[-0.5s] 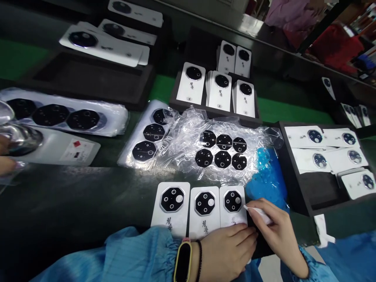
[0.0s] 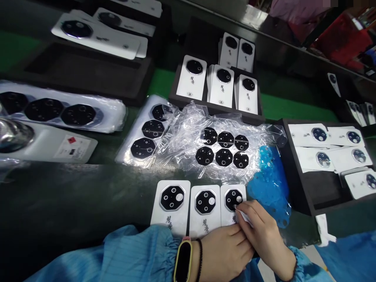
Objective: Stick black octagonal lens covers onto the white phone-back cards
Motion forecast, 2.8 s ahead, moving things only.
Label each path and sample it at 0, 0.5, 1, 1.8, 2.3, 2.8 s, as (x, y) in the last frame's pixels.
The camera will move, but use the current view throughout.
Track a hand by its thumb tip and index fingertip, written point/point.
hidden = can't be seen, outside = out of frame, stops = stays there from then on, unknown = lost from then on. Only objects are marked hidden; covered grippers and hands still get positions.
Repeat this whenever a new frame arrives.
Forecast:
white wiping cloth: (244, 216) (241, 216) (238, 211) (240, 209) hidden hidden
right hand: (239, 210)/(233, 209) (241, 215)/(229, 208) (244, 219)/(230, 208) (240, 208)/(230, 206) (234, 210)/(223, 203) (235, 213)/(225, 204)

